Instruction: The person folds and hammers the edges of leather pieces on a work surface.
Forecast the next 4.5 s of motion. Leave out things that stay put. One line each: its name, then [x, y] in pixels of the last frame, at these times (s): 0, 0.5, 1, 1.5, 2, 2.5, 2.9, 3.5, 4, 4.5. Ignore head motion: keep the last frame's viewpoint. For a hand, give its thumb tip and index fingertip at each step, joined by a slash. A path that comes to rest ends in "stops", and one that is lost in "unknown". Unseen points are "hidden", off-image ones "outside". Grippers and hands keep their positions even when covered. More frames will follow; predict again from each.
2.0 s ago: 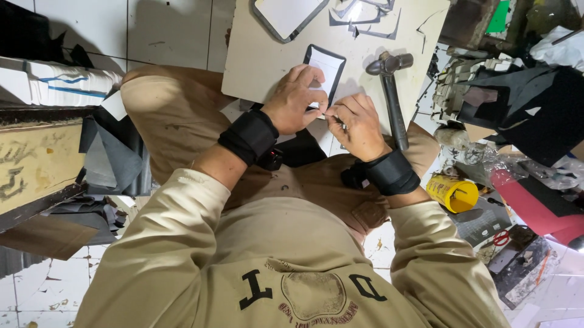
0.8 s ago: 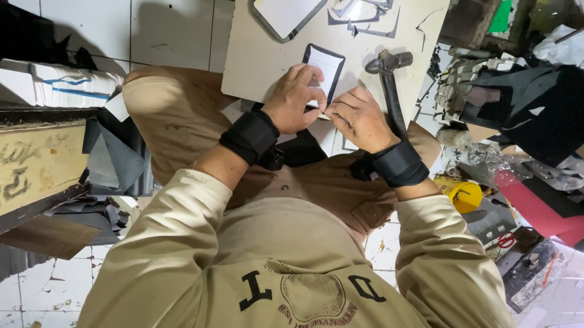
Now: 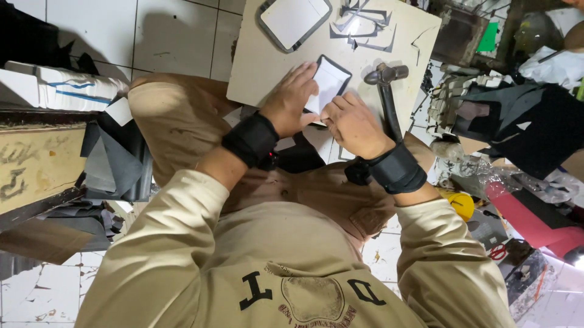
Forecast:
black leather piece with white backing: [326, 86] [325, 87] [327, 86] [324, 85] [326, 83] [326, 83] [326, 83] [325, 104] [351, 99] [328, 85]
ball-peen hammer: [388, 103] [388, 103] [388, 103] [388, 103] [388, 103] [378, 106] [343, 129] [403, 107] [405, 112] [394, 113]
left hand: [314, 115]/[311, 91] [311, 116]/[311, 93] [312, 115]/[311, 94] [316, 120]/[311, 92] [313, 111]/[310, 90] [313, 108]/[311, 89] [310, 101]/[311, 89] [297, 112]/[309, 106] [353, 77]/[355, 66] [317, 108]/[333, 77]
right hand: [328, 124]/[327, 118] [329, 125]/[324, 118] [329, 122]/[327, 115] [328, 120]/[324, 116] [329, 107]/[332, 96] [377, 114]/[380, 98] [343, 138]/[341, 113] [398, 111]/[403, 94] [399, 114]/[407, 97] [388, 128]/[387, 115]

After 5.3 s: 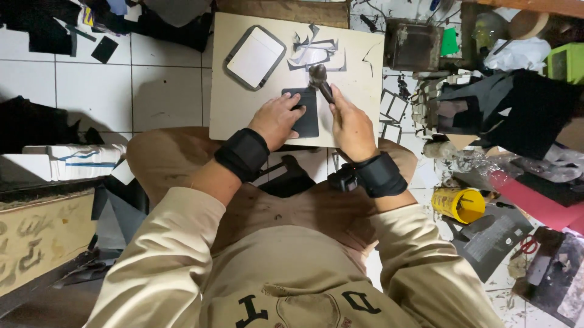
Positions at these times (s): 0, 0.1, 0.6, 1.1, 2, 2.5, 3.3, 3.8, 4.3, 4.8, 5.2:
black leather piece with white backing: [300, 113] [301, 111] [301, 108] [312, 112] [285, 129] [305, 111] [304, 108] [300, 106] [298, 108] stops
ball-peen hammer: [327, 94] [333, 93] [331, 108] [339, 129] [356, 118] [326, 97] [342, 109] [345, 122] [329, 126] [314, 131] [301, 133]
left hand: [297, 135]/[304, 106] [296, 135]/[304, 106] [292, 134]/[303, 106] [295, 133]/[307, 105] [288, 120]/[282, 107] [295, 126]/[295, 117] [294, 122]/[294, 113] [292, 121]/[295, 110] [285, 117]/[291, 107] [274, 101]/[274, 97] [248, 90]/[244, 105]
right hand: [333, 107]/[332, 84] [338, 107]/[340, 81] [336, 122]/[336, 98] [344, 145]/[342, 120] [360, 134]/[363, 109] [332, 113]/[332, 88] [346, 124]/[349, 99] [351, 136]/[352, 111] [338, 140]/[336, 115] [322, 142]/[318, 118] [311, 144]/[302, 121]

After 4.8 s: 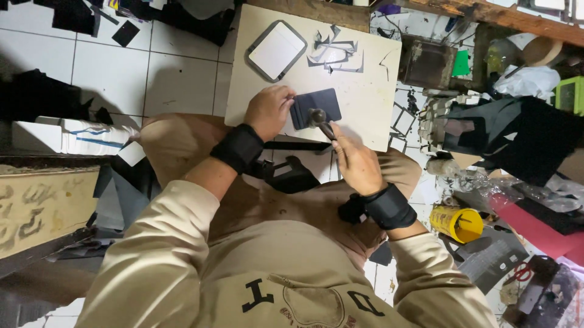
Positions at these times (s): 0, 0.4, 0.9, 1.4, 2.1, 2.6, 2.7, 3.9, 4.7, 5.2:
black leather piece with white backing: [315, 108] [314, 109] [314, 109] [312, 110] [325, 117] [460, 176] [492, 208] hidden hidden hidden
ball-peen hammer: [328, 132] [317, 133] [307, 117] [329, 96] [373, 108] [405, 133] stops
black leather piece with white backing: [276, 51] [276, 51] [276, 51] [276, 51] [276, 51] [276, 51] [276, 51] [276, 51] [283, 82] [318, 96]
left hand: [292, 101]/[292, 98] [268, 87]/[263, 102] [265, 96]/[263, 118] [295, 113]/[284, 100] [303, 131]/[289, 103] [385, 150]/[388, 141] [371, 144]/[369, 145] [290, 148]/[286, 159] [289, 100]/[261, 69] [310, 105]/[304, 96]
right hand: [335, 144]/[333, 120] [325, 145]/[318, 121] [312, 128]/[308, 106] [333, 112]/[334, 88] [377, 125]/[382, 103] [425, 179]/[429, 168] [481, 217]/[483, 212] [362, 273]/[365, 271] [423, 169]/[425, 155] [396, 142]/[398, 126]

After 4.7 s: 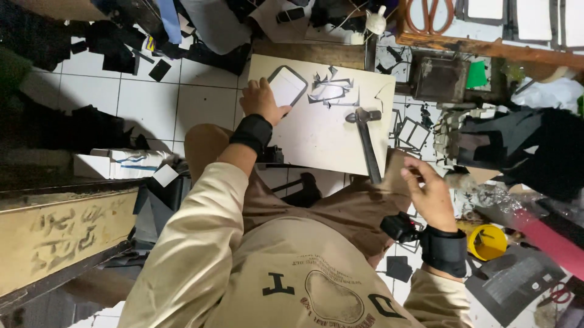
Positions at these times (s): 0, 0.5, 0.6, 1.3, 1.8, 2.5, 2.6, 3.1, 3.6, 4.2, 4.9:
black leather piece with white backing: [283, 89] [312, 102] [329, 127] [336, 152] [333, 154] [334, 147] stops
left hand: [288, 105]/[263, 77] [304, 110]/[300, 102] [318, 128]/[317, 119] [328, 130]/[323, 131] [325, 128]/[320, 129] [327, 152]/[325, 143] [325, 151]/[325, 147] [331, 153]/[330, 129] [329, 153]/[332, 129] [328, 154]/[333, 132] [333, 148]/[341, 137]
right hand: [404, 171]/[408, 157] [377, 144]/[379, 130] [358, 132]/[362, 111] [335, 136]/[334, 136] [331, 137]/[332, 135] [334, 130]/[331, 125] [337, 132]/[330, 127] [339, 136]/[332, 130] [344, 139]/[337, 131] [352, 145]/[344, 136] [351, 152]/[347, 141]

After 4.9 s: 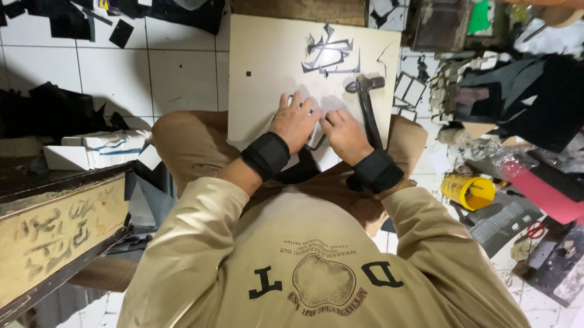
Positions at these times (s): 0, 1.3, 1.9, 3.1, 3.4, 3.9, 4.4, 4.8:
left hand: [309, 127]/[316, 114] [312, 133]/[309, 108] [311, 137]/[311, 105] [306, 112]/[299, 105] [303, 120]/[292, 99] [309, 127]/[301, 106] [307, 131]/[302, 104] [306, 133]/[308, 107]
right hand: [330, 131]/[323, 118] [318, 114]/[310, 104] [323, 122]/[317, 112] [319, 117]/[326, 117] [311, 106]/[307, 103] [311, 115]/[303, 105] [321, 121]/[311, 111] [327, 122]/[317, 114]

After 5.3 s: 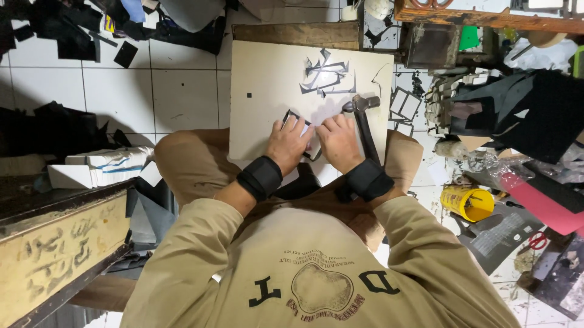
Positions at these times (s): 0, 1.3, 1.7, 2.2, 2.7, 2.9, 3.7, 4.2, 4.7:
left hand: [305, 144]/[311, 125] [307, 144]/[311, 120] [314, 129]/[314, 123] [317, 129]/[318, 120] [315, 125]/[317, 119] stops

